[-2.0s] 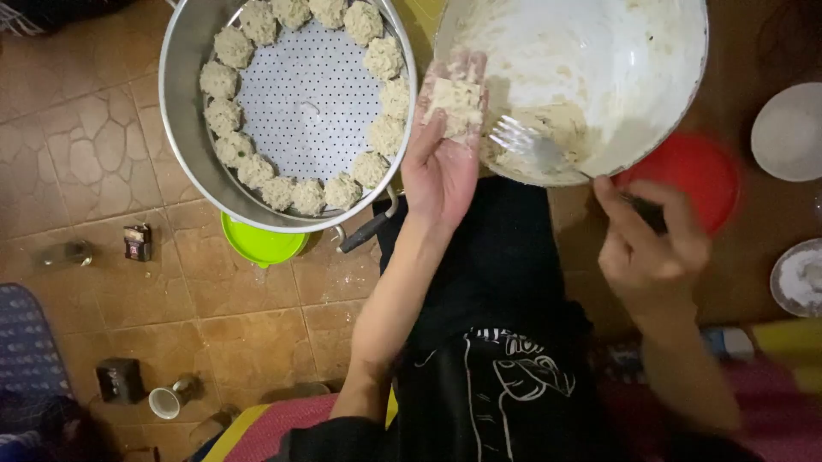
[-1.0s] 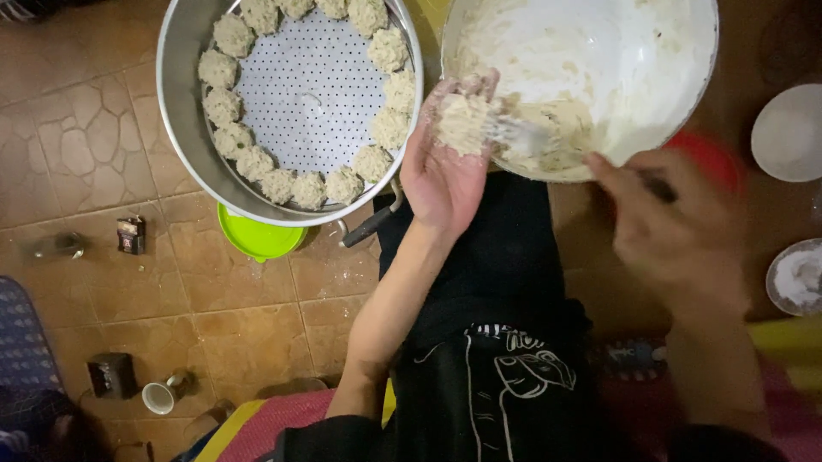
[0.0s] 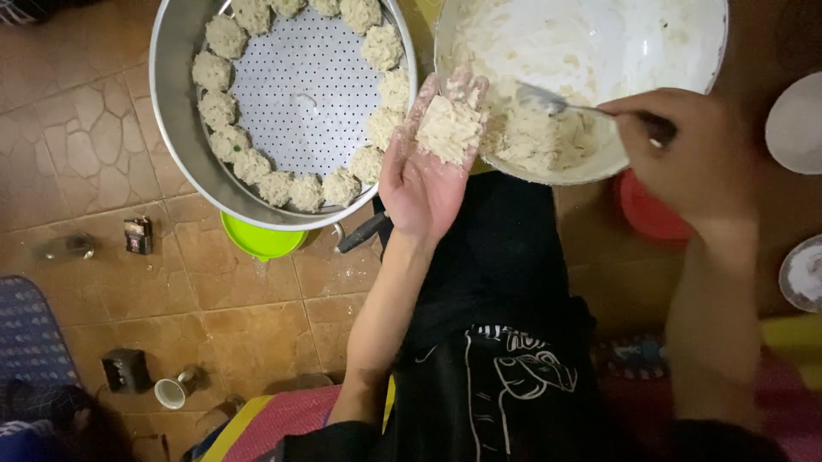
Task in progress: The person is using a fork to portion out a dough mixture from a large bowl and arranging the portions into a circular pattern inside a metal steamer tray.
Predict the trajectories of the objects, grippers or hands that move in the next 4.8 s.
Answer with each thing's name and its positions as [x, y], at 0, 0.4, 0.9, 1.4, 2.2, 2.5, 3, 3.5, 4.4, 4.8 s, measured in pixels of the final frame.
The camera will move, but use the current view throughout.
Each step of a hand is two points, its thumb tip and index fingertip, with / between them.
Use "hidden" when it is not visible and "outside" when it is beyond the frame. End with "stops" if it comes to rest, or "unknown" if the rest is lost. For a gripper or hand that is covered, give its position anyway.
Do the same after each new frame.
metal fork with dark handle: [588, 110] [547, 138] [574, 153] [609, 115] [548, 118] [594, 106] [532, 153] [531, 173] [576, 171] [592, 160]
small ball of pale dough: [448, 128] [472, 149] [457, 141] [442, 129] [439, 114] [444, 114] [474, 125] [470, 116] [475, 115] [472, 95]
left hand: [407, 131]/[435, 74] [432, 134]/[468, 89] [418, 132]/[455, 94] [393, 134]/[409, 74] [391, 131]/[416, 69] [396, 126]/[423, 68] [439, 121]/[463, 75] [440, 126]/[449, 73] [389, 150]/[445, 101] [413, 140]/[431, 46]
right hand: [629, 121]/[610, 102] [608, 157]/[567, 137] [633, 176]/[599, 152] [659, 125]/[627, 105] [581, 121]/[564, 113] [633, 120]/[614, 102] [575, 174]/[546, 150] [583, 189]/[547, 168] [640, 199]/[600, 173] [659, 196]/[622, 164]

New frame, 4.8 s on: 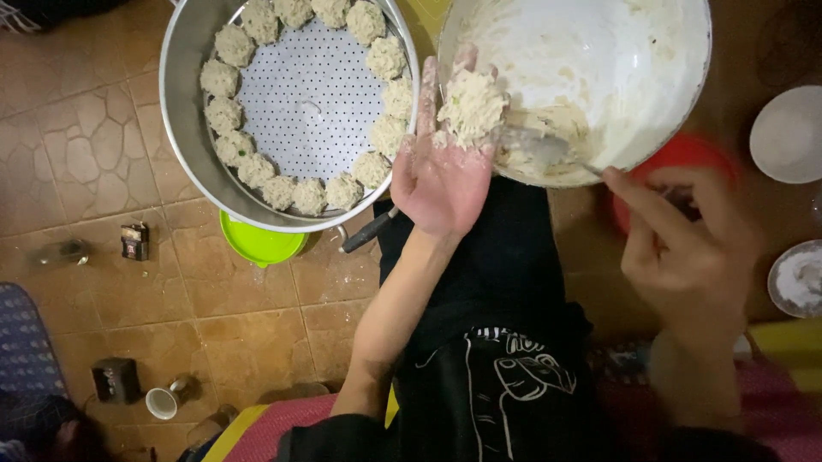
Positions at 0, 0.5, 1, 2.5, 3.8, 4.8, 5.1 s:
metal fork with dark handle: [586, 167] [583, 158] [562, 164] [567, 154] [566, 136] [562, 119] [583, 106]
left hand: [417, 146]/[434, 61] [417, 145]/[433, 82] [425, 137]/[451, 83] [437, 113]/[461, 61] [436, 114]/[471, 61] [431, 110]/[476, 56] [436, 109]/[474, 53]
right hand: [649, 201]/[613, 170] [639, 193]/[607, 164] [630, 194]/[601, 163] [618, 176]/[589, 160] [606, 180]/[581, 146] [626, 155]/[582, 124] [649, 145]/[607, 112]

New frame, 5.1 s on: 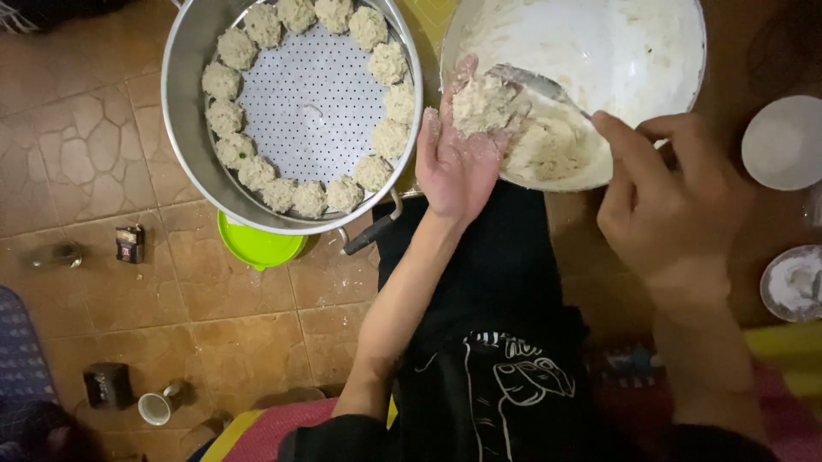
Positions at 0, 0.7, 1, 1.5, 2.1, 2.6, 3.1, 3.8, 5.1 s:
metal fork with dark handle: [581, 110] [571, 108] [620, 94] [589, 135] [599, 123] [547, 129] [559, 126] [578, 112] [535, 148]
small ball of pale dough: [483, 105] [485, 111] [476, 99] [468, 101] [469, 94] [478, 103] [480, 97] [491, 101] [471, 83]
left hand: [436, 113]/[473, 59] [446, 109]/[481, 62] [437, 98]/[476, 53] [422, 103]/[466, 59] [428, 104]/[453, 52] [451, 97]/[484, 57] [463, 101]/[486, 69] [454, 94]/[499, 60] [413, 100]/[468, 52]
right hand: [644, 148]/[604, 116] [641, 137]/[597, 114] [684, 121]/[654, 105] [622, 145]/[614, 133] [651, 127]/[630, 118] [579, 152]/[560, 137] [615, 153]/[576, 131] [631, 136]/[598, 118] [578, 190]/[550, 154]

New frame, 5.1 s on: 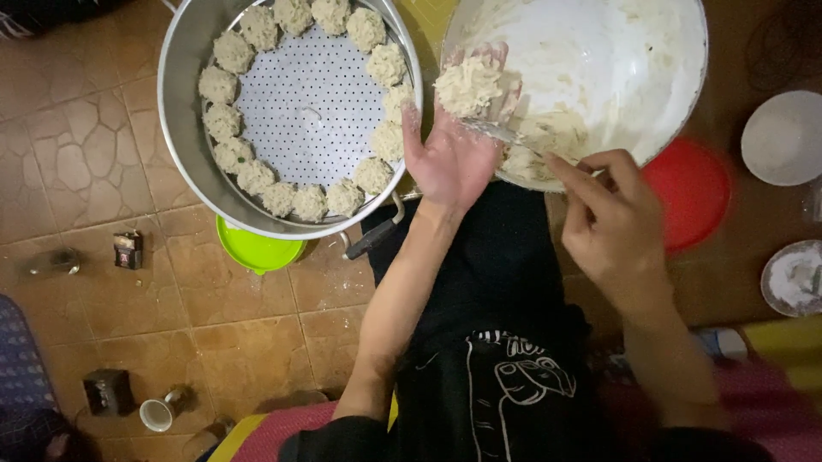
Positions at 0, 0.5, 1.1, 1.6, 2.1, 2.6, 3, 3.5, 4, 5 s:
metal fork with dark handle: [534, 150] [531, 146] [549, 139] [532, 154] [521, 126] [550, 119] [562, 119] [546, 160] [569, 146] [569, 151]
left hand: [410, 104]/[465, 54] [410, 112]/[457, 47] [422, 101]/[448, 44] [419, 115]/[447, 58] [421, 116]/[443, 49] [418, 113]/[440, 47] [417, 113]/[437, 49] [414, 118]/[445, 52] [416, 109]/[448, 50] [422, 111]/[431, 40]
right hand: [578, 193]/[550, 156] [570, 195]/[545, 159] [604, 176]/[570, 148] [568, 200]/[544, 165] [563, 172]/[532, 137] [601, 157]/[565, 128] [599, 174]/[578, 131] [584, 198]/[563, 165] [608, 192]/[587, 153] [604, 196]/[585, 159]

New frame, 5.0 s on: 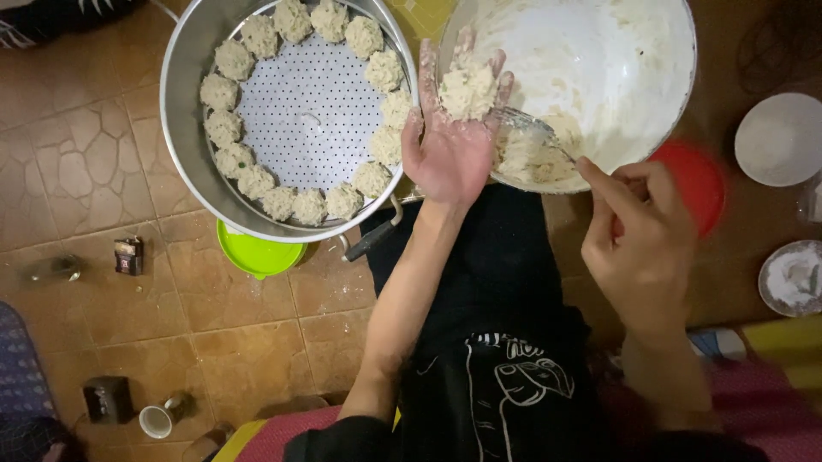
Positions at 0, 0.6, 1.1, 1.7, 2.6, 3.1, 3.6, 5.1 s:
metal fork with dark handle: [566, 153] [559, 147] [529, 159] [575, 144] [525, 119] [604, 112] [602, 101] [523, 85]
small ball of pale dough: [467, 90] [481, 91] [472, 95] [467, 92] [473, 100] [466, 94] [449, 105] [422, 148]
left hand: [420, 113]/[428, 44] [421, 110]/[467, 66] [418, 124]/[461, 54] [421, 102]/[451, 47] [428, 95]/[473, 52] [422, 91]/[465, 48] [408, 110]/[423, 54] [396, 178]/[402, 118]
right hand: [601, 197]/[582, 161] [595, 190]/[575, 154] [561, 197]/[544, 166] [607, 188]/[592, 153] [584, 159]/[539, 122] [675, 139]/[626, 115] [635, 92]/[635, 94] [543, 80]/[535, 78]

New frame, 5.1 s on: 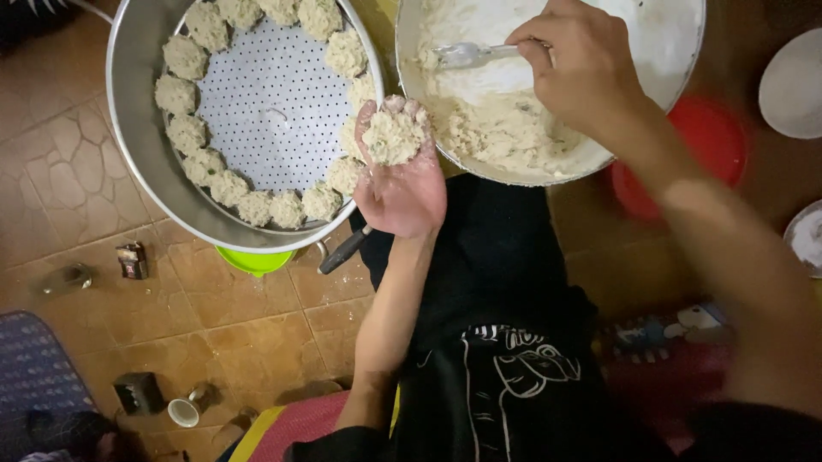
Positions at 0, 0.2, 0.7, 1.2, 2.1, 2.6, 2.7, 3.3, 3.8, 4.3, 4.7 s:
metal fork with dark handle: [501, 51] [494, 48] [500, 23] outside [510, 133] [507, 174] [511, 180] [535, 202] [513, 207] [495, 218] [481, 206]
small ball of pale dough: [393, 136] [393, 137] [392, 129] [393, 126] [420, 140] [429, 156] [428, 157] [412, 146] [396, 160] [394, 175] [399, 175]
left hand: [368, 172]/[369, 105] [367, 175]/[367, 107] [376, 163]/[369, 95] [375, 164]/[368, 93] [368, 149]/[406, 92] [403, 167]/[422, 108] [400, 169]/[419, 110] [400, 168]/[396, 103] [365, 184]/[378, 119] [357, 181]/[381, 146] [361, 184]/[388, 127]
right hand: [523, 44]/[515, 42] [520, 48]/[513, 41] [524, 18]/[513, 10] [559, 4]/outside [543, 141]/[523, 140] [556, 193]/[532, 178] [558, 188]/[535, 180] [571, 251]/[568, 207] [582, 227]/[529, 205] [566, 245]/[514, 219] [547, 223]/[497, 207]

